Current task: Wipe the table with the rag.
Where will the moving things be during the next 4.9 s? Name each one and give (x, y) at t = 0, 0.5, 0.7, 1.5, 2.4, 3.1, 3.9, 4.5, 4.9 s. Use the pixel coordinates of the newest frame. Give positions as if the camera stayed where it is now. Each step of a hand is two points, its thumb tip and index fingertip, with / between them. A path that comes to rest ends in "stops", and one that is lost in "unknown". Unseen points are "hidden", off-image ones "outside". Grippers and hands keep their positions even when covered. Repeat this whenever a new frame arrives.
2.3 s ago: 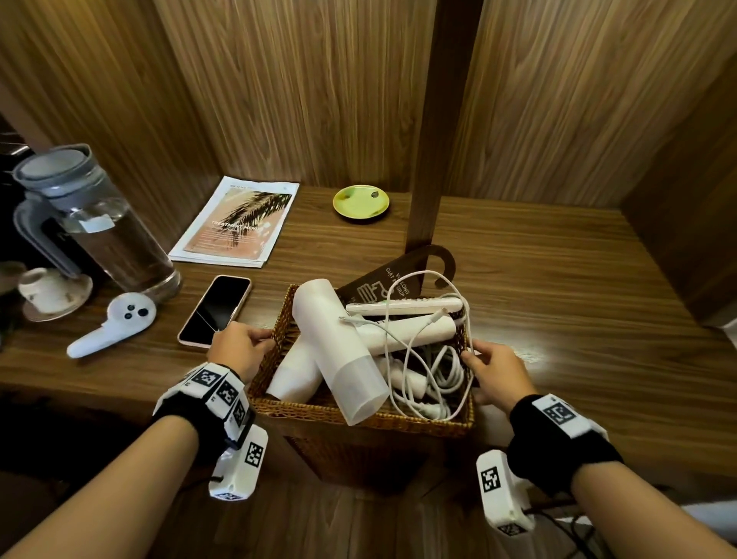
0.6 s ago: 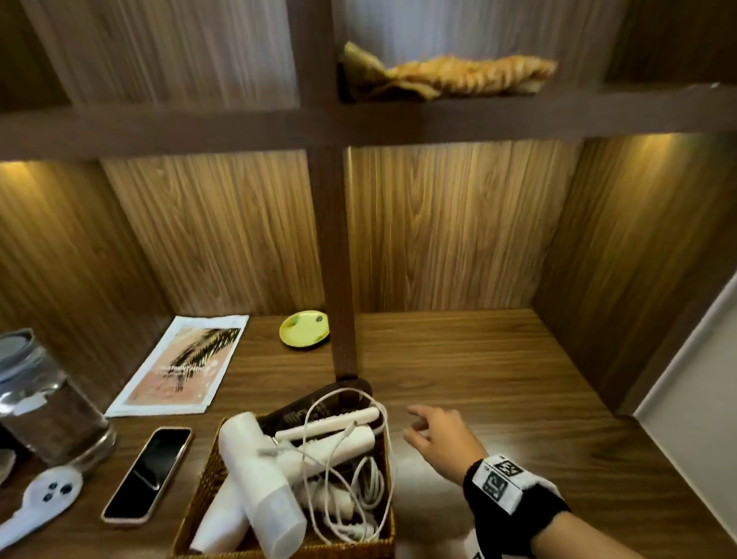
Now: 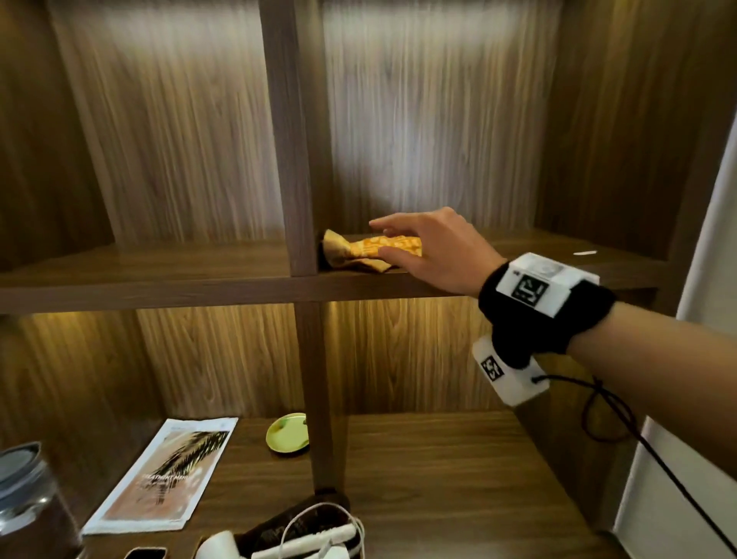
yellow patterned rag: (386, 248) hidden hidden hidden (412, 426) (385, 419) (435, 421) (403, 423) (445, 427)

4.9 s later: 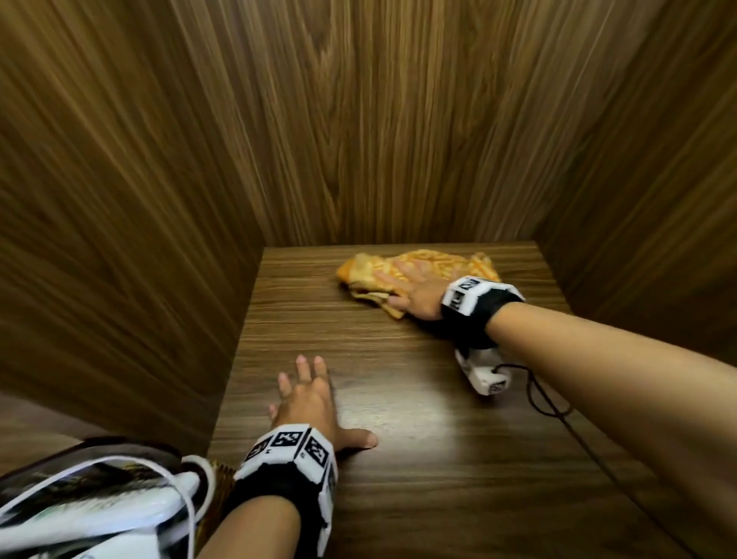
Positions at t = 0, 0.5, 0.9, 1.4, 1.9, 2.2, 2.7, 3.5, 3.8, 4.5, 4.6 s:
yellow patterned rag: (419, 273) (420, 291) (333, 304) (415, 308) (423, 307) (313, 320) (317, 322) (418, 345) (307, 370) (446, 388) (366, 385)
left hand: (373, 441)/(314, 353) (374, 456)/(307, 372) (373, 477)/(304, 387) (374, 473)/(307, 385) (371, 475)/(303, 399) (371, 491)/(305, 411) (371, 490)/(305, 409) (372, 531)/(299, 448) (372, 547)/(294, 459) outside/(286, 517) outside/(277, 534)
right hand: (399, 297)/(391, 269) (376, 310)/(381, 279) (313, 342)/(295, 314) (387, 336)/(382, 304) (376, 327)/(379, 293) (280, 369)/(265, 337) (279, 367)/(269, 333) (368, 373)/(367, 333) (280, 425)/(262, 387) (387, 410)/(392, 365) (305, 424)/(305, 376)

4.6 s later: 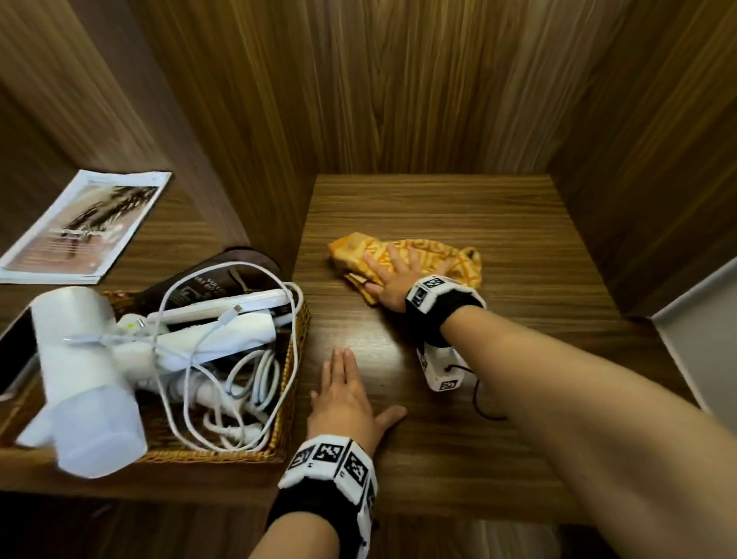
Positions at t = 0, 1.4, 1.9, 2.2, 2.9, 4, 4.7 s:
yellow patterned rag: (404, 263) (543, 314) (425, 327) (400, 330) (505, 365) (514, 375) (627, 356)
left hand: (402, 403)/(342, 341) (403, 408)/(342, 347) (401, 442)/(331, 378) (403, 442)/(334, 378) (405, 445)/(334, 380) (397, 472)/(329, 402) (397, 473)/(330, 401)
right hand: (358, 285)/(357, 256) (478, 314)/(489, 284) (383, 357)/(376, 320) (365, 364)/(358, 325) (454, 385)/(453, 340) (449, 388)/(454, 343) (557, 356)/(575, 324)

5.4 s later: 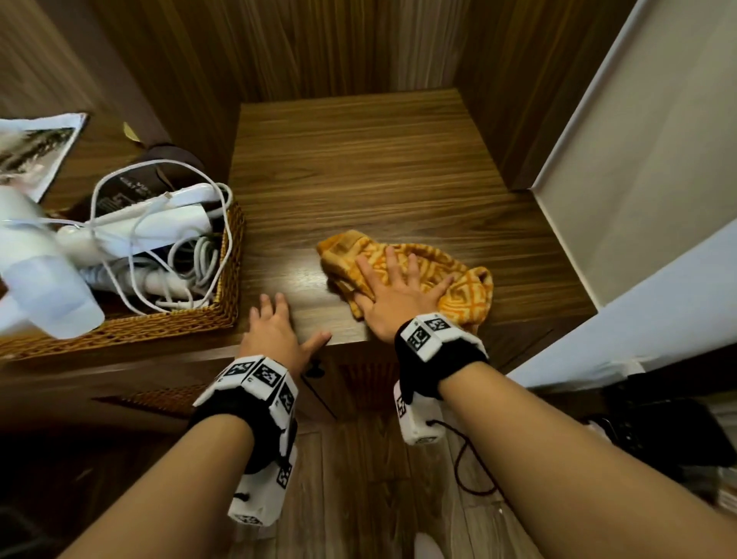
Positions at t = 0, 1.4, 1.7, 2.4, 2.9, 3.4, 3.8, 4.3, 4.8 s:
yellow patterned rag: (405, 275) (533, 276) (408, 277) (345, 276) (343, 278) (383, 284) (439, 287) (507, 293) (546, 283)
left hand: (329, 327)/(276, 287) (323, 328)/(274, 296) (299, 339)/(241, 331) (277, 354)/(224, 359) (278, 352)/(227, 358) (314, 347)/(266, 359) (348, 342)/(297, 355) (390, 333)/(338, 348) (466, 325)/(417, 288)
right hand: (354, 297)/(357, 260) (473, 279)/(489, 250) (355, 293)/(358, 258) (327, 317)/(293, 295) (324, 317)/(283, 304) (348, 325)/(325, 293) (396, 318)/(380, 284) (456, 318)/(445, 282) (496, 299)/(493, 264)

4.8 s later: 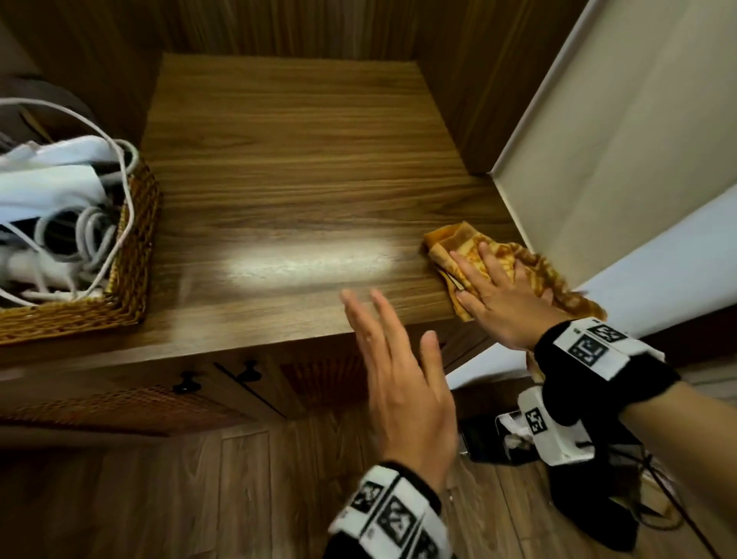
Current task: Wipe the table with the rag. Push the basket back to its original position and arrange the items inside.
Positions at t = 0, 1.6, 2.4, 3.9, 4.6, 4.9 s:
wicker basket with hair dryer and cables: (63, 242) (63, 242) (63, 242) (63, 242) (62, 273) (134, 282)

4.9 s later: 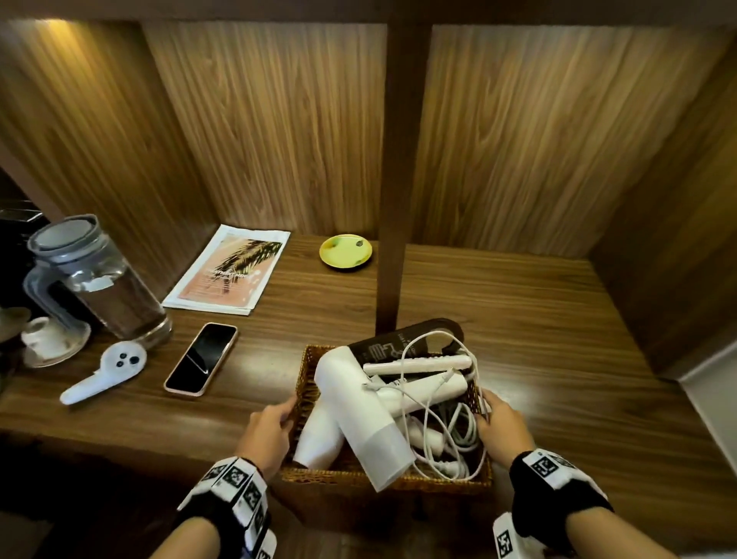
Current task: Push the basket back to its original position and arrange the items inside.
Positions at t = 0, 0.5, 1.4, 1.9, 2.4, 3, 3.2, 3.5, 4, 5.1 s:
wicker basket with hair dryer and cables: (389, 415) (550, 403) (504, 271) (497, 253) (494, 242) (498, 236) (497, 236) (494, 235) (495, 234) (507, 242)
brown laundry door tag: (403, 342) (403, 342) (403, 342) (403, 342) (403, 342) (403, 342) (403, 342) (468, 223) (469, 215) (581, 269)
left hand: (286, 419)/(295, 390) (410, 398)/(411, 368) (421, 297)/(422, 277) (447, 297)/(464, 288) (440, 286)/(456, 281) stops
right hand: (472, 415)/(466, 392) (589, 394)/(578, 382) (538, 286)/(531, 281) (523, 267)/(518, 263) (520, 258)/(518, 252) (509, 210)/(505, 219) (505, 204)/(503, 214) (466, 230)/(456, 223) (474, 218)/(463, 214) (559, 295)/(592, 277)

